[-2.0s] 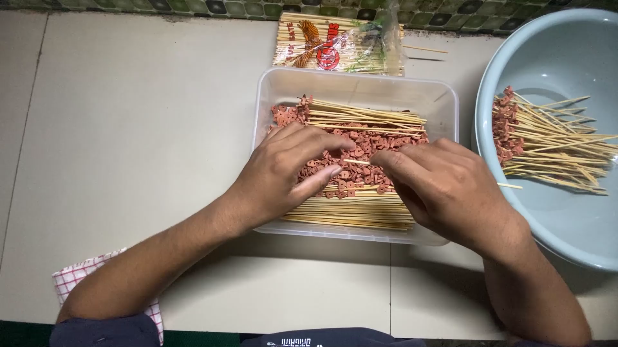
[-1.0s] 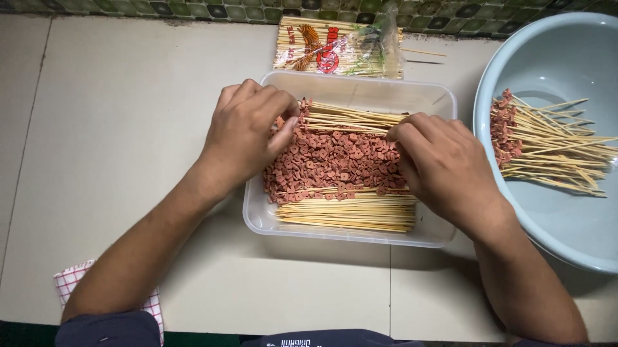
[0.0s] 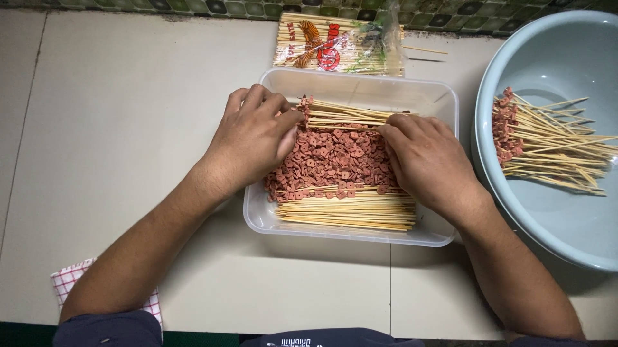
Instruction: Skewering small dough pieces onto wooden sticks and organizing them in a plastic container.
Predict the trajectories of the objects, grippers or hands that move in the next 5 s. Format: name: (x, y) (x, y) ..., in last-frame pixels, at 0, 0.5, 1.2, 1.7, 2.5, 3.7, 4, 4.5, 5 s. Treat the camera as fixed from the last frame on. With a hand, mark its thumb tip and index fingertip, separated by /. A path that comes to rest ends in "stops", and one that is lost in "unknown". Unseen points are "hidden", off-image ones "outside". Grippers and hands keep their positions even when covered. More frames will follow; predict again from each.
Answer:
wooden skewer: hidden hidden hidden hidden hidden (420, 183) (441, 186) (438, 188) (444, 181)
left hand: (292, 127)/(294, 120) (291, 125)/(298, 112) (315, 159)/(328, 136) (318, 197)/(318, 188) (314, 196)/(314, 188) (334, 181)/(326, 177) (308, 196)/(315, 181) (303, 196)/(311, 182) (320, 172)/(338, 164)
right hand: (389, 146)/(382, 132) (392, 152)/(379, 135) (399, 155)/(395, 145) (368, 189)/(368, 190) (370, 192)/(370, 188) (381, 187)/(371, 170) (393, 187)/(395, 185) (389, 189)/(390, 186) (400, 177)/(396, 171)

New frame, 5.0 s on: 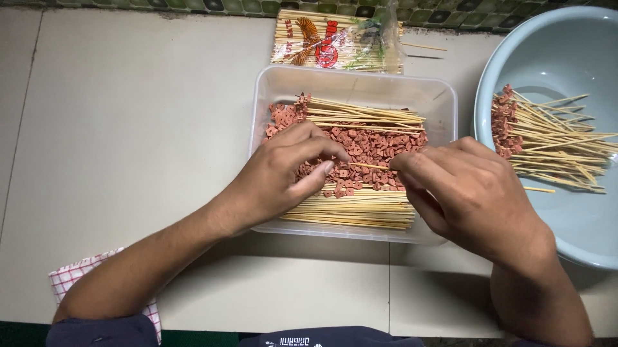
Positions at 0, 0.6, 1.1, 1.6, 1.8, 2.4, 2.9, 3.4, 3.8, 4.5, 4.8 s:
wooden skewer: (450, 176) (448, 177) (445, 175) (441, 175) (442, 176) (440, 176) (434, 176) (395, 150) (363, 119) (359, 115) hidden
small pink dough piece: (340, 162) (347, 162) (346, 162) (344, 161) (345, 161) (343, 157) (343, 161) (318, 142) (303, 112) hidden hidden
left hand: (322, 167)/(340, 158) (338, 171)/(347, 154) (336, 170)/(342, 153) (337, 168)/(341, 154) (338, 166)/(339, 156) (331, 155)/(332, 141) (332, 160)/(333, 155) (312, 139)/(311, 142) (296, 116)/(295, 109) (290, 115)/(295, 107) (289, 116)/(294, 110)
right hand: (404, 172)/(400, 166) (403, 170)/(399, 163) (401, 170)/(397, 165) (401, 171)/(393, 160) (394, 166)/(391, 161) (397, 167)/(390, 156) (392, 169)/(386, 160) (399, 155)/(386, 143) (401, 142)/(393, 128) (389, 141)/(374, 120) (389, 143)/(372, 121)

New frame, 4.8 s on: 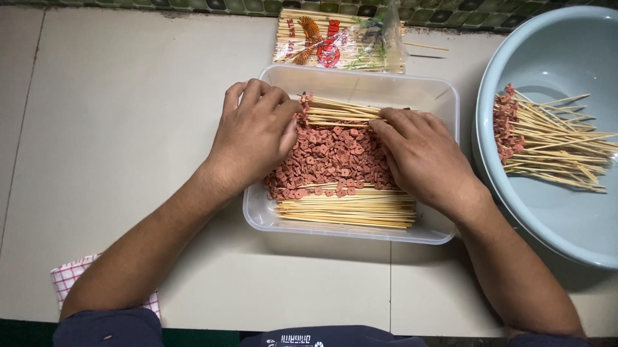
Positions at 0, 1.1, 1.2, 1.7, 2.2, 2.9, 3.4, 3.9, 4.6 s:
wooden skewer: hidden hidden hidden hidden hidden (377, 185) (407, 176) (402, 172) (428, 182)
left hand: (289, 120)/(294, 114) (327, 189)/(331, 175) (325, 195)/(323, 188) (315, 203)/(314, 191) (311, 205)/(314, 191) (319, 191)/(319, 180) (319, 168)/(313, 161) (318, 164)/(318, 156) (303, 185)/(302, 161)
right hand: (389, 148)/(372, 126) (380, 182)/(374, 174) (373, 191)/(376, 185) (362, 199)/(357, 192) (363, 196)/(360, 191) (366, 195)/(358, 189) (388, 177)/(395, 177) (404, 172)/(403, 172) (388, 179)/(388, 176)

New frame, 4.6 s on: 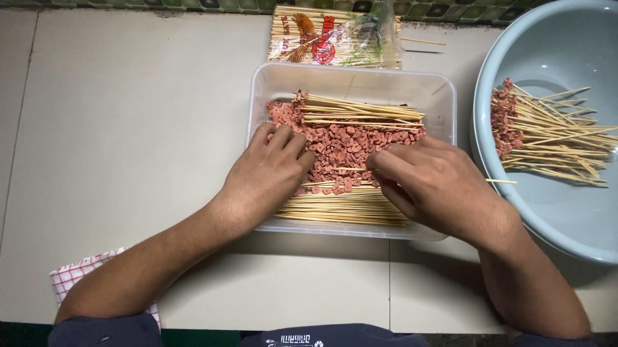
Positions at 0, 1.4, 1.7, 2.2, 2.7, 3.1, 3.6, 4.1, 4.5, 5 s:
wooden skewer: (425, 175) (426, 175) (425, 176) (427, 173) (433, 170) (429, 170) (425, 171) (423, 170) (421, 170) (380, 139)
small pink dough piece: hidden hidden hidden hidden (333, 156) (331, 161) (333, 164) (336, 164) (334, 161) (309, 133)
left hand: (300, 182)/(298, 158) (291, 167)/(293, 154) (297, 176)/(299, 162) (298, 176)/(303, 161) (322, 161)/(330, 146) (331, 168)/(332, 152) (333, 171)/(333, 154) (333, 174)/(334, 154) (322, 162)/(324, 156) (299, 131)/(296, 132)
right hand: (384, 174)/(384, 170) (380, 172)/(384, 172) (380, 172)/(384, 172) (382, 171)/(385, 169) (390, 163)/(386, 156) (386, 163)/(382, 156) (383, 168)/(379, 161) (377, 167)/(376, 162) (378, 165)/(375, 160) (396, 142)/(382, 134)

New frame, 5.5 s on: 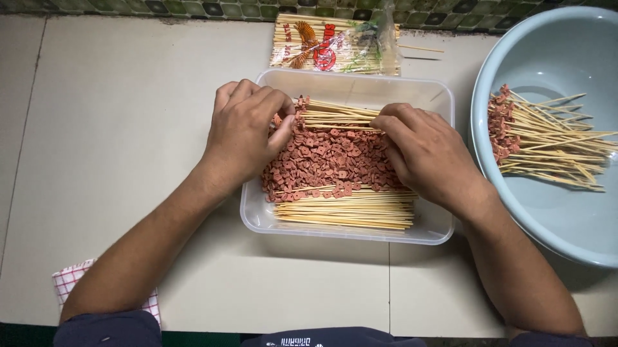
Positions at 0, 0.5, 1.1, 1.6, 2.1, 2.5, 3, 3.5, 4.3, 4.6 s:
wooden skewer: hidden hidden hidden hidden hidden hidden hidden (382, 186) (422, 181) (441, 183)
left hand: (288, 118)/(284, 115) (287, 116)/(288, 104) (285, 125)/(288, 107) (295, 131)/(298, 116) (318, 198)/(316, 186) (317, 206)/(315, 196) (313, 208)/(311, 198) (318, 193)/(313, 187) (321, 167)/(321, 160) (321, 189)/(323, 173)
right hand: (386, 141)/(378, 123) (381, 144)/(374, 115) (381, 150)/(373, 119) (382, 166)/(370, 137) (375, 203)/(371, 193) (364, 207)/(365, 201) (364, 202)/(362, 200) (367, 198)/(360, 192) (387, 178)/(381, 170) (401, 181)/(397, 177)

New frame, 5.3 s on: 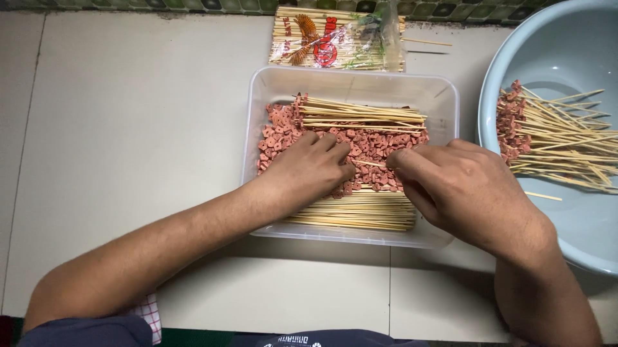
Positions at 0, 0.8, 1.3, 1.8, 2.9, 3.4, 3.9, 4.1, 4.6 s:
wooden skewer: (458, 180) (454, 180) (447, 187) (441, 189) (433, 187) (432, 181) (406, 162) (373, 140) (355, 121)
small pink dough piece: hidden (340, 167) (340, 174) (339, 175) (340, 178) (337, 169) (323, 156) (297, 128) hidden
left hand: (334, 179)/(339, 168) (331, 171)/(336, 160) (339, 182)/(337, 165) (339, 184)/(337, 167) (340, 187)/(336, 172) (327, 171)/(330, 162) (313, 155)/(314, 150) (288, 131)/(286, 129) (288, 117)/(284, 111)
right hand: (408, 172)/(408, 172) (406, 175)/(405, 165) (407, 187)/(394, 172) (399, 186)/(389, 177) (388, 184)/(382, 177) (391, 177)/(382, 167) (400, 163)/(386, 152) (407, 153)/(398, 148) (382, 153)/(372, 122)

